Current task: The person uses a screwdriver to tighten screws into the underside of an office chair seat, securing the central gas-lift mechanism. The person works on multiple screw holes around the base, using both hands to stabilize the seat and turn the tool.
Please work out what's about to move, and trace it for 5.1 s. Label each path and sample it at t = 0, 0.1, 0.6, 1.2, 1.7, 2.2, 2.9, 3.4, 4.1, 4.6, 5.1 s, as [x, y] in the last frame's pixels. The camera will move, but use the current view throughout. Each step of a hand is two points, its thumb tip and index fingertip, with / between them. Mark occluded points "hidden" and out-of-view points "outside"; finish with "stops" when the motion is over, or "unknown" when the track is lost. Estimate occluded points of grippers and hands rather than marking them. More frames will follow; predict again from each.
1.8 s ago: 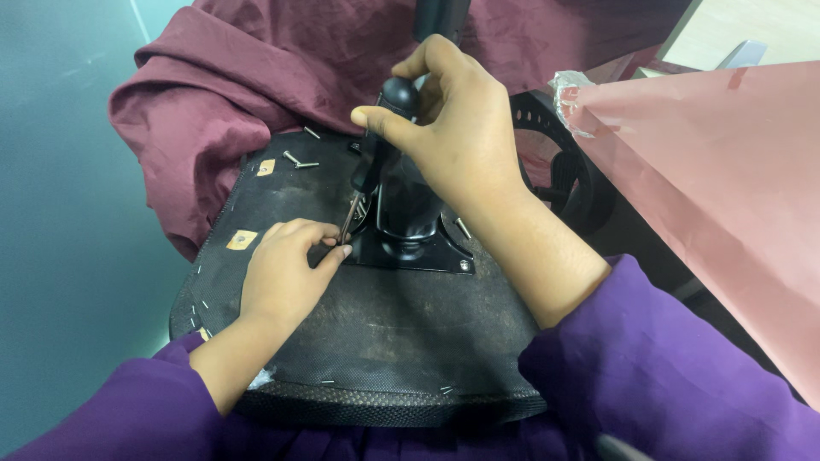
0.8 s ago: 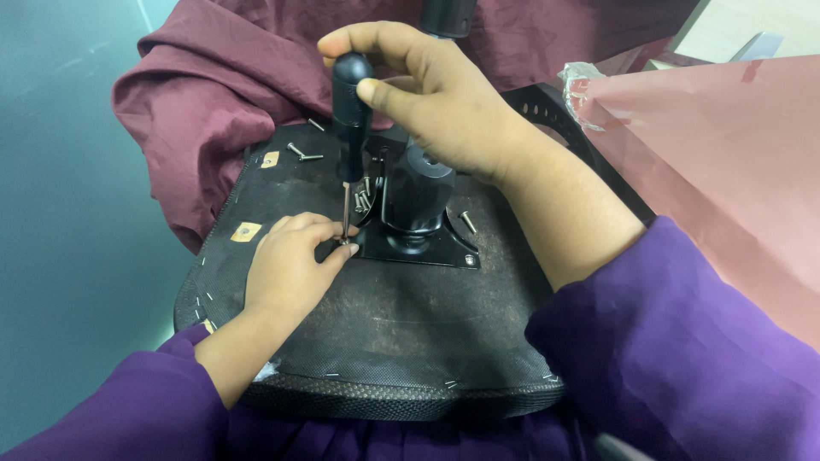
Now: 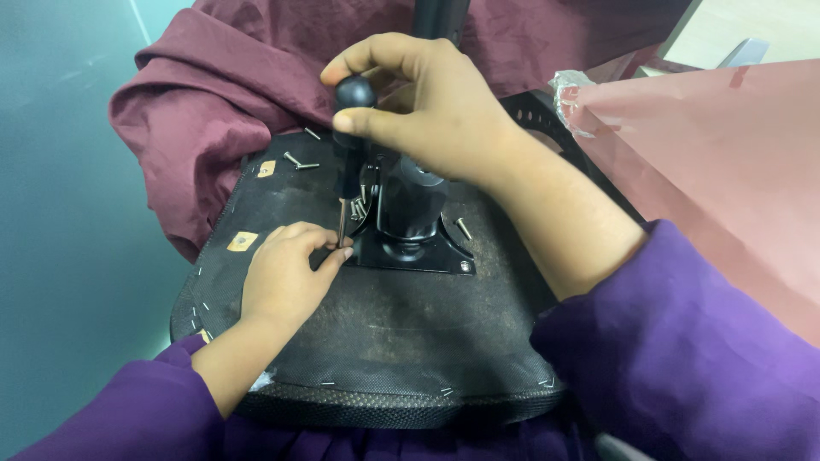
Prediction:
black-handled screwdriver: [350, 159] [350, 159] [352, 154] [338, 155] [331, 154] [349, 150] [339, 150] [348, 153] [350, 155] [352, 152] [357, 152]
left hand: [344, 252]/[335, 245] [343, 252]/[337, 243] [344, 251]/[335, 243] [344, 252]/[333, 240] [345, 251]/[339, 243] [342, 250]/[343, 236] [346, 251]/[344, 241] [343, 256]/[343, 254] [343, 250]/[342, 227] stops
right hand: [337, 125]/[330, 78] [331, 123]/[356, 79] [350, 114]/[327, 58] [316, 119]/[339, 79] [325, 108]/[308, 61] [366, 97]/[323, 64] [340, 104]/[321, 68] [336, 102]/[361, 74] [332, 109]/[352, 72] [380, 124]/[340, 82] [386, 122]/[347, 85]

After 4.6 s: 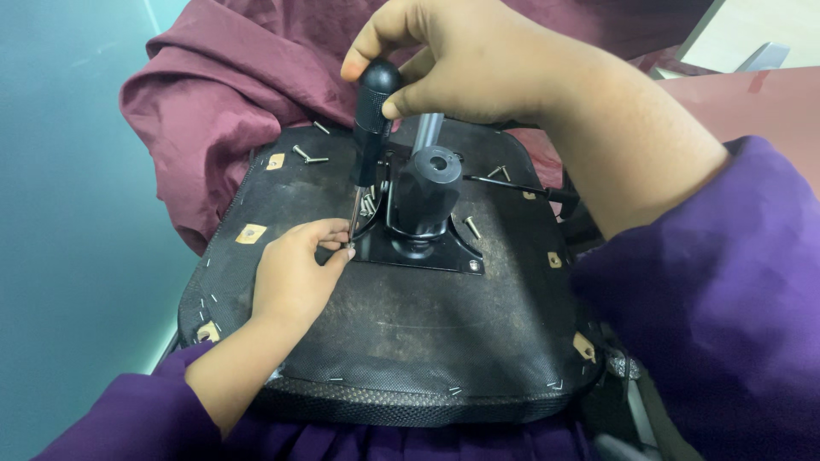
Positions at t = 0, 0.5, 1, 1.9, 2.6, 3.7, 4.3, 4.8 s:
black-handled screwdriver: [368, 149] [373, 148] [372, 149] [358, 170] [372, 155] stops
right hand: [398, 120]/[358, 76] [404, 118]/[366, 80] [390, 121]/[360, 76] [320, 116]/[393, 123] [374, 132]/[372, 53] [346, 126]/[396, 83] [376, 107]/[360, 58] [353, 121]/[377, 67]

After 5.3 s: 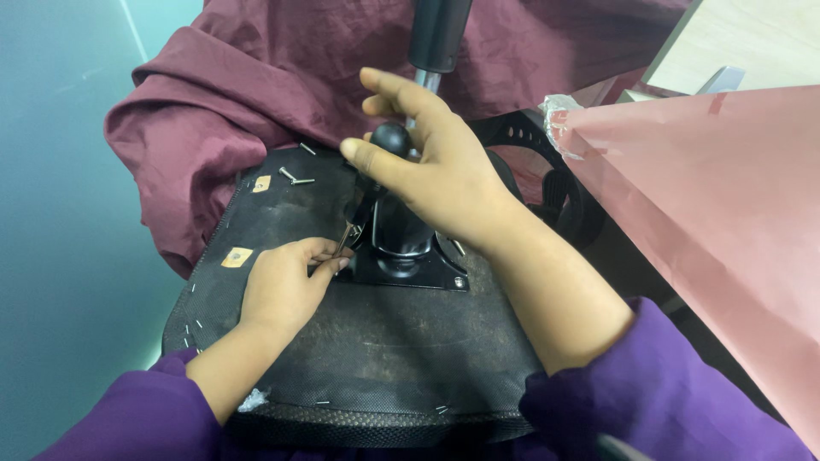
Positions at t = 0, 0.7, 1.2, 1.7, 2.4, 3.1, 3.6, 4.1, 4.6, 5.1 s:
black-handled screwdriver: [365, 192] [515, 177] [517, 229] [509, 235] [508, 241] [512, 220] [473, 220] [462, 225] [470, 222] [415, 130]
black office chair seat: [379, 292] [379, 292] [379, 292] [379, 292] [379, 292] [372, 268] [369, 254] [365, 258] [354, 247] [354, 247]
silver screw: hidden hidden hidden hidden hidden hidden hidden hidden [337, 215] [336, 185]
left hand: [346, 260]/[339, 252] [351, 267]/[327, 255] [344, 263]/[334, 259] [345, 265]/[335, 249] [328, 241]/[321, 208] [383, 270]/[343, 209] [340, 231]/[342, 187] [336, 242]/[348, 210] [333, 232]/[339, 217] [340, 190]/[340, 186]
right hand: [347, 152]/[362, 76] [563, 161]/[568, 179] [510, 238]/[537, 257] [499, 263]/[510, 259] [488, 271]/[507, 244] [498, 252]/[495, 234] [438, 255]/[450, 233] [441, 262]/[445, 240] [443, 250]/[457, 229] [395, 172]/[425, 136]

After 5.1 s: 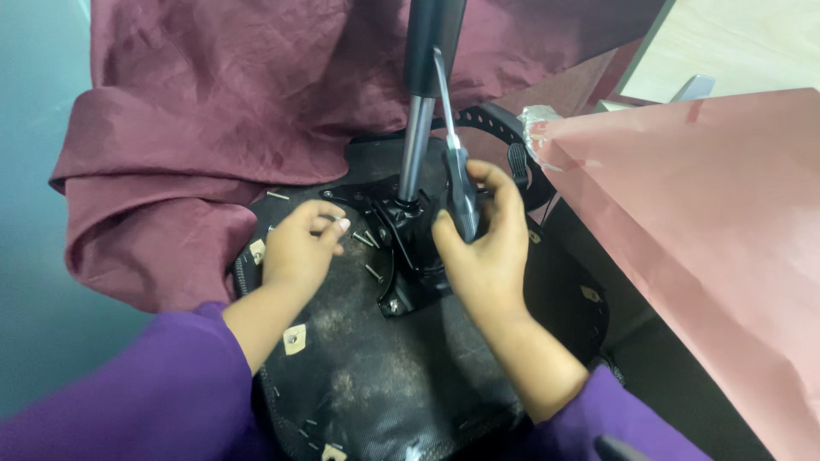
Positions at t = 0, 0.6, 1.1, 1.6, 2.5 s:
black-handled screwdriver: [456, 160] [475, 160] [511, 123] [447, 118] [332, 109]
silver screw: [336, 220] [314, 197] [314, 189] stops
left hand: [343, 227]/[339, 218] [318, 204]/[312, 198] [320, 197]/[311, 193] [320, 196]/[315, 190] [316, 191]/[309, 185]
right hand: [441, 216]/[470, 165] [504, 133]/[510, 117] [554, 75]/[545, 85] unknown

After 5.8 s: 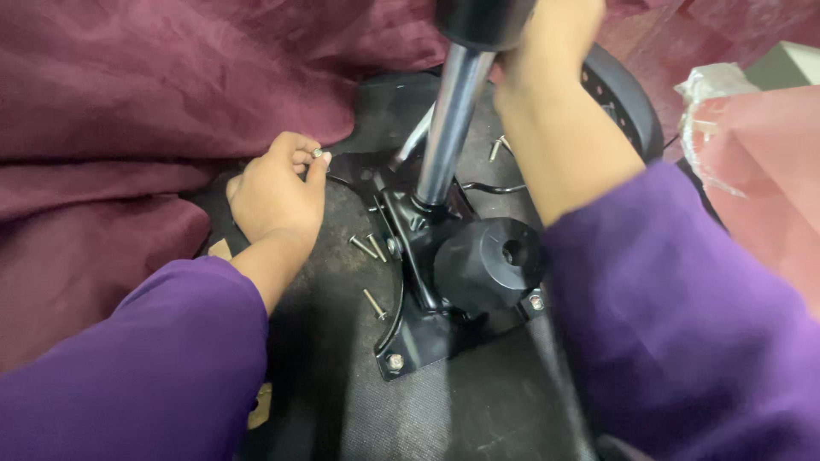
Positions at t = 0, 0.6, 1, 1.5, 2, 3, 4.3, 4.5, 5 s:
black-handled screwdriver: hidden [570, 165] [311, 67] [322, 30] [315, 10] [320, 30] [325, 19] [320, 27] [323, 15]

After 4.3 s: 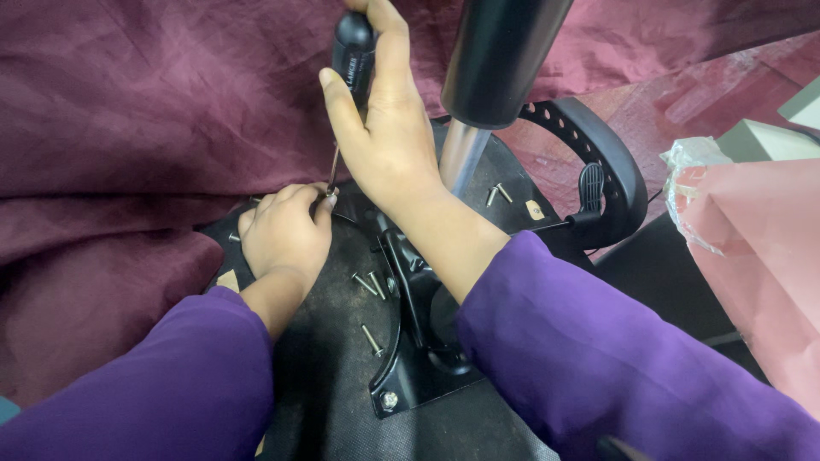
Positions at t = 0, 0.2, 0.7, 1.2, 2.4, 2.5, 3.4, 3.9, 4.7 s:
black-handled screwdriver: [348, 87] [343, 95] [347, 81] [344, 82] [336, 85] [333, 88] [330, 79] [326, 82] [329, 108]
right hand: [330, 85]/[356, 5] [317, 87]/[346, 14] [329, 83]/[365, 11] [327, 87]/[366, 9] [320, 83]/[355, 11] [311, 81]/[342, 15] [319, 74]/[344, 17] [313, 73]/[332, 19] [306, 104]/[305, 44]

